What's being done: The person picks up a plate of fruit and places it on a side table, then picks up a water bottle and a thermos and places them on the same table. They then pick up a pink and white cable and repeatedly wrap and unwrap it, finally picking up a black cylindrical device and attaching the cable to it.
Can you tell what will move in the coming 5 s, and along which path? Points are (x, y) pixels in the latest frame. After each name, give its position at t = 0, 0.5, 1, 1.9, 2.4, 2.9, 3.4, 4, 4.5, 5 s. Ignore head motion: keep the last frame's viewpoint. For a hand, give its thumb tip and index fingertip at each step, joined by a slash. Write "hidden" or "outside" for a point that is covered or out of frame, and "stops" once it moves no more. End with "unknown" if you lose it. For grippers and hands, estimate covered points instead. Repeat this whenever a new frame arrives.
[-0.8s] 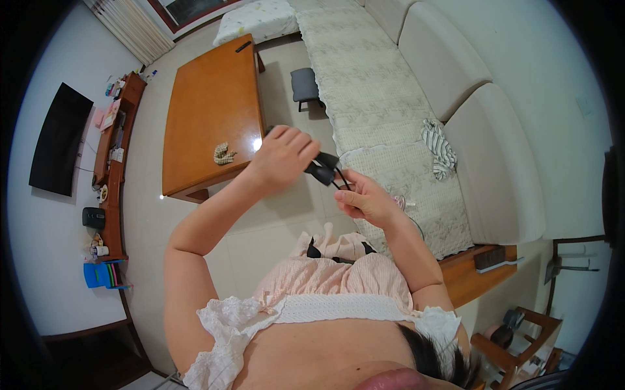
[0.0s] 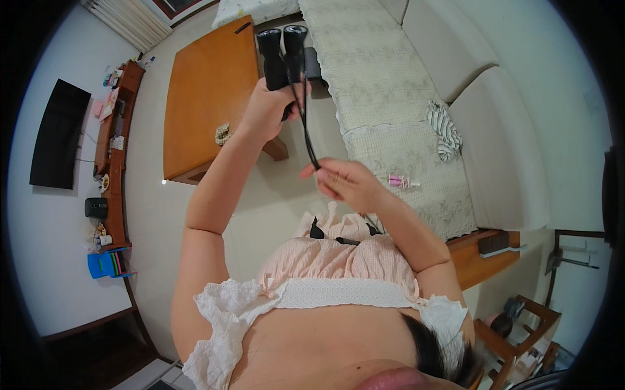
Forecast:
black jump rope with two handles: (285, 73) (347, 182) (309, 101) (267, 52) (271, 60) (274, 67) (277, 74) (298, 100) (297, 110) (332, 155)
left hand: (306, 88)/(301, 89) (323, 179)/(327, 172) (300, 116)/(297, 106) (249, 48)/(264, 42) unknown
right hand: (319, 174)/(303, 175) (352, 117)/(354, 118) (337, 165)/(330, 157) (356, 109)/(360, 109) (397, 80)/(388, 78) (352, 84)/(352, 65) (326, 108)/(306, 112) (311, 145)/(309, 170) (312, 151)/(312, 174) (352, 135)/(353, 138)

